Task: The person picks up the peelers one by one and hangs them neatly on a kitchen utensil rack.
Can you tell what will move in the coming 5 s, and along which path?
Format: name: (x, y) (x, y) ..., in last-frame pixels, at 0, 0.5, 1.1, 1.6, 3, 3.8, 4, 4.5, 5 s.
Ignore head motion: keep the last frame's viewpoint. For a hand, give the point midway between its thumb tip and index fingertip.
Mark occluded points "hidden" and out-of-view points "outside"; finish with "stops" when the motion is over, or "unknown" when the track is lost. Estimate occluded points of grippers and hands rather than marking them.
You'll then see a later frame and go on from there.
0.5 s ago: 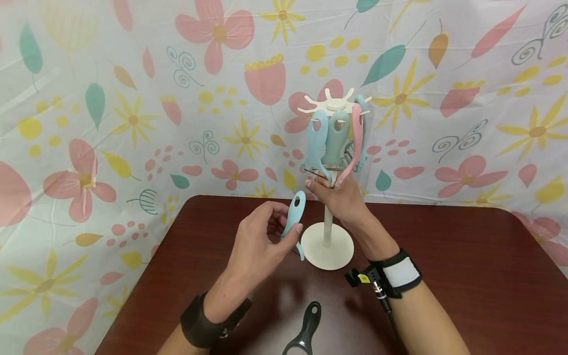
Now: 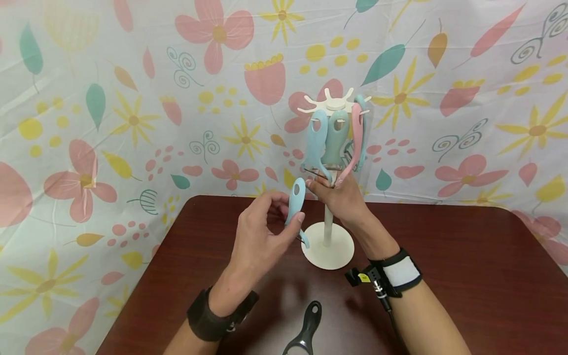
light blue peeler: (294, 206) (295, 194) (299, 175) (295, 161) (304, 134) (305, 136) (305, 136) (303, 138) (301, 139)
left hand: (304, 209) (304, 196) (308, 179) (304, 163) (313, 133) (315, 136) (315, 136) (312, 138) (297, 150)
right hand: (326, 187) (325, 187) (318, 183) (318, 182) (322, 182) (315, 170) (316, 177) (324, 185) (326, 184)

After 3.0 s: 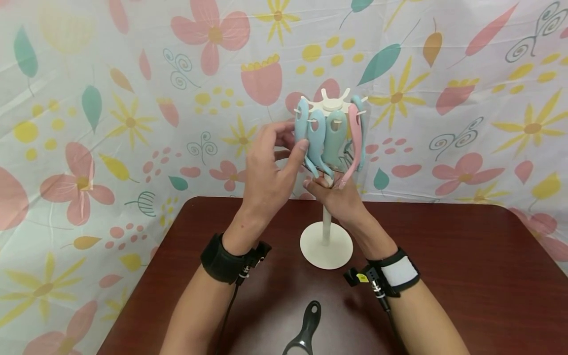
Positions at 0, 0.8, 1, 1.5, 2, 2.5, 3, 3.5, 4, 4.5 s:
black peeler: (306, 332) (306, 332) (306, 332) (306, 332) (306, 332) (306, 332) (306, 332) (306, 332) (306, 332) (309, 318)
left hand: (310, 133) (313, 137) (312, 137) (309, 139) (294, 151) (313, 186) (338, 238) (338, 272) (332, 300) (323, 311)
right hand: (320, 182) (313, 170) (314, 177) (322, 184) stops

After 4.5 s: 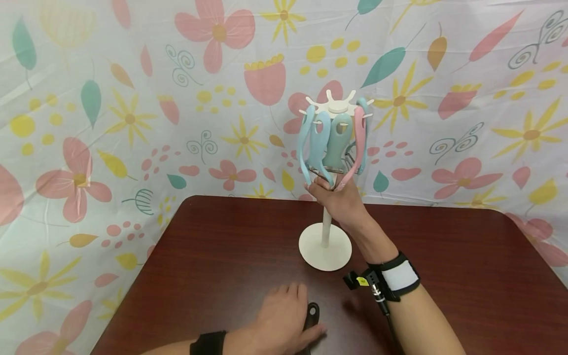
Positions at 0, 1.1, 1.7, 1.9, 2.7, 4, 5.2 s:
black peeler: (310, 320) (313, 320) (311, 318) (310, 316) (292, 279) (285, 227) (284, 184)
left hand: (322, 313) (318, 323) (317, 321) (316, 317) (303, 278) (298, 224) (295, 179)

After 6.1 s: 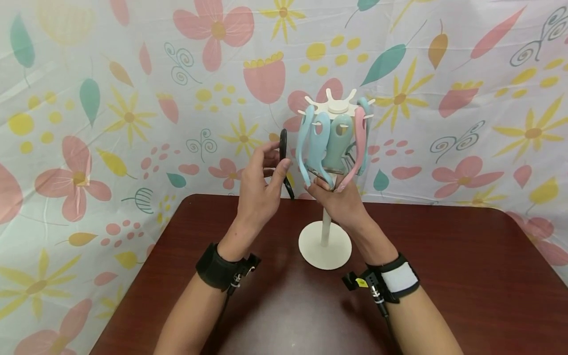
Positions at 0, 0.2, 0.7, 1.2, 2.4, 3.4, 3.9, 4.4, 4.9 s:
black peeler: (283, 156) (283, 151) (285, 137) (291, 125) (296, 118) (301, 121) (303, 122) (312, 100) (312, 100)
left hand: (293, 152) (293, 147) (296, 133) (300, 121) (307, 114) (312, 120) (313, 123) (309, 131) (299, 151)

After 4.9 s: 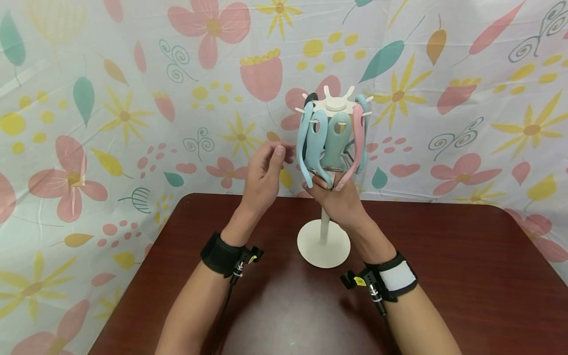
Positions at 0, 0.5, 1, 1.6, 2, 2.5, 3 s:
left hand: (297, 149) (296, 176) (295, 197) (288, 207) (289, 210) (292, 214) (292, 215)

